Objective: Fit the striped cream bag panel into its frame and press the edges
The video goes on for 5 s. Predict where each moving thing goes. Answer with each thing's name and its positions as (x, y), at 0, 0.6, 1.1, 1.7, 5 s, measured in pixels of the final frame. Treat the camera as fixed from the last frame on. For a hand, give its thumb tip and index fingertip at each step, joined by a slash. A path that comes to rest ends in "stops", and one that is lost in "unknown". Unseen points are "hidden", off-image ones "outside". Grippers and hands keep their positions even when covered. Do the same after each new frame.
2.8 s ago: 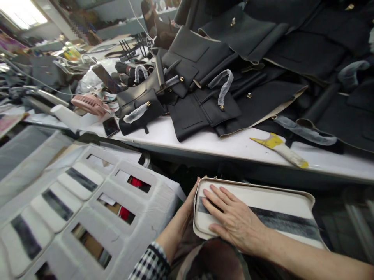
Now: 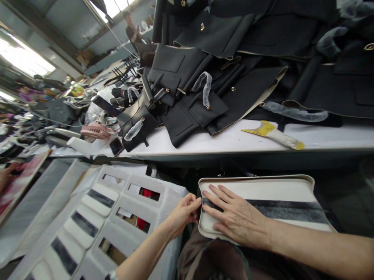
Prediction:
striped cream bag panel with black leather frame: (260, 208) (258, 204) (254, 212) (249, 218) (257, 202)
left hand: (201, 199)/(195, 205) (203, 195)/(196, 200) (201, 200)/(195, 205) (200, 203)/(194, 203) (280, 191)/(292, 177)
right hand: (216, 226)/(203, 208) (215, 221)/(200, 195) (213, 226)/(199, 197) (220, 214)/(211, 191) (258, 152)/(258, 160)

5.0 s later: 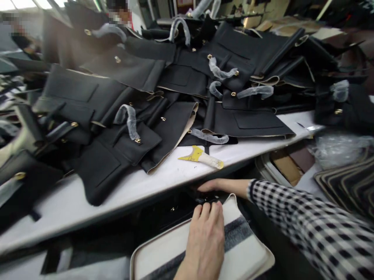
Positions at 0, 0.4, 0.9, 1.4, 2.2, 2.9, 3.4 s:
striped cream bag panel with black leather frame: (202, 249) (198, 273) (195, 275) outside outside (191, 278) (190, 264)
left hand: (216, 224)/(221, 203) (183, 242)/(196, 224) (136, 264)/(145, 250) (134, 264)/(147, 246) outside/(136, 261) (142, 261)/(145, 248) (149, 251)/(144, 242)
right hand: (194, 180)/(197, 187) (167, 199)/(170, 209) (161, 232)/(163, 222) (157, 241)/(159, 231) (139, 268)/(136, 250) (181, 236)/(171, 224) (192, 223)/(184, 215)

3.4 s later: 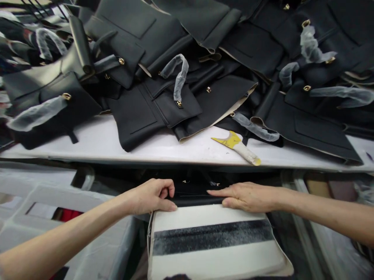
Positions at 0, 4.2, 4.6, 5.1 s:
striped cream bag panel with black leather frame: (214, 237) (208, 263) (212, 255) outside
left hand: (176, 210)/(170, 199) (163, 221)/(178, 224) (157, 215)/(173, 216) unknown
right hand: (223, 204)/(210, 193) (157, 279)/(145, 256) outside/(145, 256) (154, 279)/(144, 253)

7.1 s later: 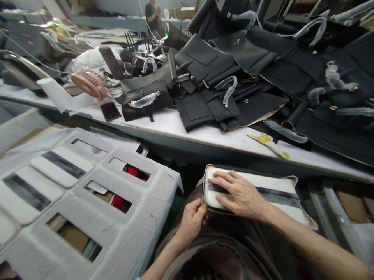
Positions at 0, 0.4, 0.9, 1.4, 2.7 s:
striped cream bag panel with black leather frame: (254, 195) (256, 194) (256, 194) (259, 196) (263, 192)
left hand: (206, 204)/(205, 216) (208, 204)/(207, 215) (210, 205)/(209, 215) (214, 208)/(216, 217) (219, 208)/(217, 223)
right hand: (220, 196)/(211, 183) (222, 196)/(213, 182) (233, 195)/(226, 181) (229, 200)/(225, 192) (244, 218)/(236, 214)

